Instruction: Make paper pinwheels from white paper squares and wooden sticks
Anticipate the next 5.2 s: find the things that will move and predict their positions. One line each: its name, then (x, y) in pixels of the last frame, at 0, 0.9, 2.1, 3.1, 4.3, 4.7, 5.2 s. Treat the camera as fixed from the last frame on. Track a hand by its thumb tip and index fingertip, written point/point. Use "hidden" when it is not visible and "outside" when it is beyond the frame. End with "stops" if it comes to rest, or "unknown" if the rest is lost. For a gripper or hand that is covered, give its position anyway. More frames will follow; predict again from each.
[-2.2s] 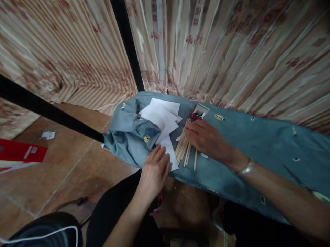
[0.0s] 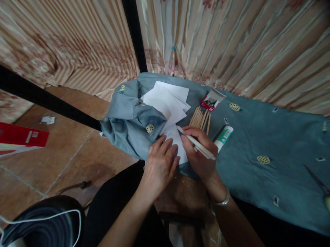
white paper square: (165, 102) (165, 102) (165, 102) (164, 100) (279, 165) (276, 163) (273, 164)
green and white glue stick: (223, 139) (223, 139) (223, 139) (223, 139) (222, 135) (185, 124) (186, 128)
white pen: (196, 143) hidden (186, 124) stops
left hand: (177, 156)/(178, 148) (186, 136)/(190, 136) (167, 127)/(170, 118) (164, 125)/(168, 114) (215, 142)/(221, 133) (185, 129)/(184, 121) (256, 186)/(265, 172)
right hand: (185, 137)/(183, 134) (178, 116)/(175, 116) unknown

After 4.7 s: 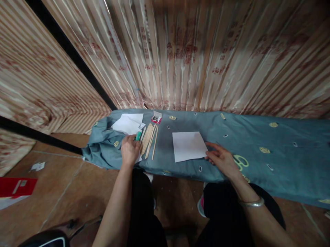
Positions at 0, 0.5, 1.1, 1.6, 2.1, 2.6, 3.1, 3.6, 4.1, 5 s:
left hand: (137, 140)/(137, 136) (188, 165)/(190, 154) (183, 160)/(184, 147) (195, 176)/(194, 159) (196, 177)/(193, 159) (196, 177)/(192, 158) (195, 178)/(192, 159) (192, 177)/(191, 159) (173, 180)/(177, 164) (170, 180)/(174, 164)
right hand: (205, 152)/(203, 144) (201, 159)/(199, 157) (200, 150)/(200, 151) (196, 147)/(196, 148) (195, 146)/(196, 147) (195, 146)/(196, 148) (195, 147)/(195, 146) (197, 152)/(204, 143) (209, 151)/(211, 143) (194, 151)/(196, 141)

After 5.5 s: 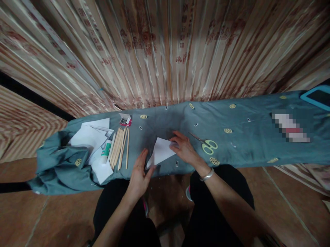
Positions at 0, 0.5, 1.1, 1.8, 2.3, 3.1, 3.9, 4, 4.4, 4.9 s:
white paper square: (162, 151) (168, 144) (177, 141) (178, 138) (178, 137) (176, 137) (173, 143) (172, 144) (170, 148) (172, 151)
left hand: (153, 164)/(147, 150) (165, 139)/(162, 133) (173, 152)/(168, 138) (176, 151)/(170, 136) (174, 148)/(168, 136) (169, 140)/(169, 135) (166, 141)/(166, 137) (163, 142)/(161, 135) (154, 152)/(155, 135) (162, 156)/(167, 157)
right hand: (172, 146)/(169, 142) (181, 139)/(178, 139) (185, 137)/(181, 132) (199, 135)/(196, 129) (188, 132)/(186, 129) (186, 133)/(185, 127) (176, 153)/(167, 150) (177, 153)/(168, 151) (181, 156)/(172, 153) (184, 160)/(175, 155)

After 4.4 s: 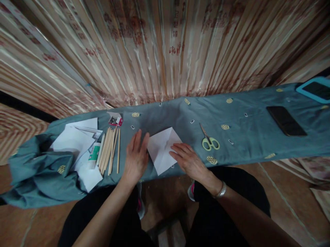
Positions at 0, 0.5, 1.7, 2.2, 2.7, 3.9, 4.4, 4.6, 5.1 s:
left hand: (148, 154)/(148, 136) (156, 158)/(162, 159) (170, 159)/(173, 148) (176, 168)/(172, 148) (177, 168)/(173, 147) (165, 172)/(161, 150) (150, 174)/(147, 155) (149, 166)/(145, 150) (147, 151)/(145, 143)
right hand: (177, 157)/(168, 154) (180, 161)/(170, 156) (178, 143)/(178, 147) (178, 141)/(178, 146) (178, 141)/(178, 145) (186, 148)/(185, 140) (193, 146)/(187, 142) (193, 142)/(185, 142) (181, 147)/(180, 148)

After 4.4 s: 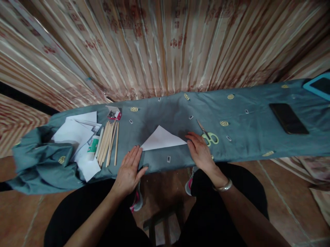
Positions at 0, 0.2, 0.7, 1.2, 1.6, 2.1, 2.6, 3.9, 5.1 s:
white paper square: (162, 139) (161, 139) (159, 139) (164, 135) (161, 132) (155, 124) (146, 107) (158, 115) (157, 115)
green-handled scissors: (207, 134) (207, 134) (207, 134) (207, 134) (205, 134) (205, 134) (192, 146) (175, 146) (176, 145)
left hand: (146, 167)/(143, 149) (145, 159)/(142, 143) (143, 144)/(142, 137) (156, 145)/(154, 149) (149, 134)/(146, 132) (141, 125)/(139, 124) (133, 115)/(131, 117) (144, 118)/(141, 119) (143, 118)/(141, 118)
right hand: (190, 141)/(184, 137) (189, 137)/(182, 137) (178, 142)/(176, 143) (186, 136)/(184, 135) (202, 137)/(206, 133) (205, 139)/(207, 135) (191, 142)/(186, 138) (179, 160)/(170, 147) (176, 154)/(168, 147)

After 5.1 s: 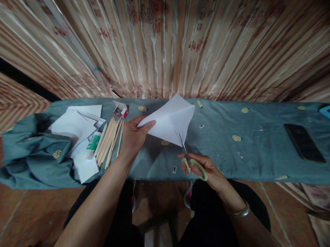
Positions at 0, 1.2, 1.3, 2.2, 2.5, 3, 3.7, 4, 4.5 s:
white paper square: (171, 120) (174, 121) (174, 122) (177, 124) (178, 124) (179, 126) (180, 127) (180, 127) (166, 116)
green-handled scissors: (188, 157) (188, 156) (188, 156) (189, 154) (190, 154) (190, 154) (190, 154) (190, 155) (195, 163)
left hand: (155, 121)/(153, 121) (159, 124)/(157, 125) (159, 124)/(157, 125) (163, 127)/(161, 126) (164, 128)/(162, 127) (167, 130)/(164, 128) (168, 132)/(165, 130) (167, 131)/(165, 130) (154, 122)/(151, 120)
right hand: (190, 168)/(178, 158) (187, 166)/(178, 156) (187, 166)/(178, 156) (187, 164)/(184, 159) (187, 163)/(183, 158) (187, 161)/(183, 157) (187, 161)/(184, 157) (187, 162)/(183, 156) (199, 175)/(186, 165)

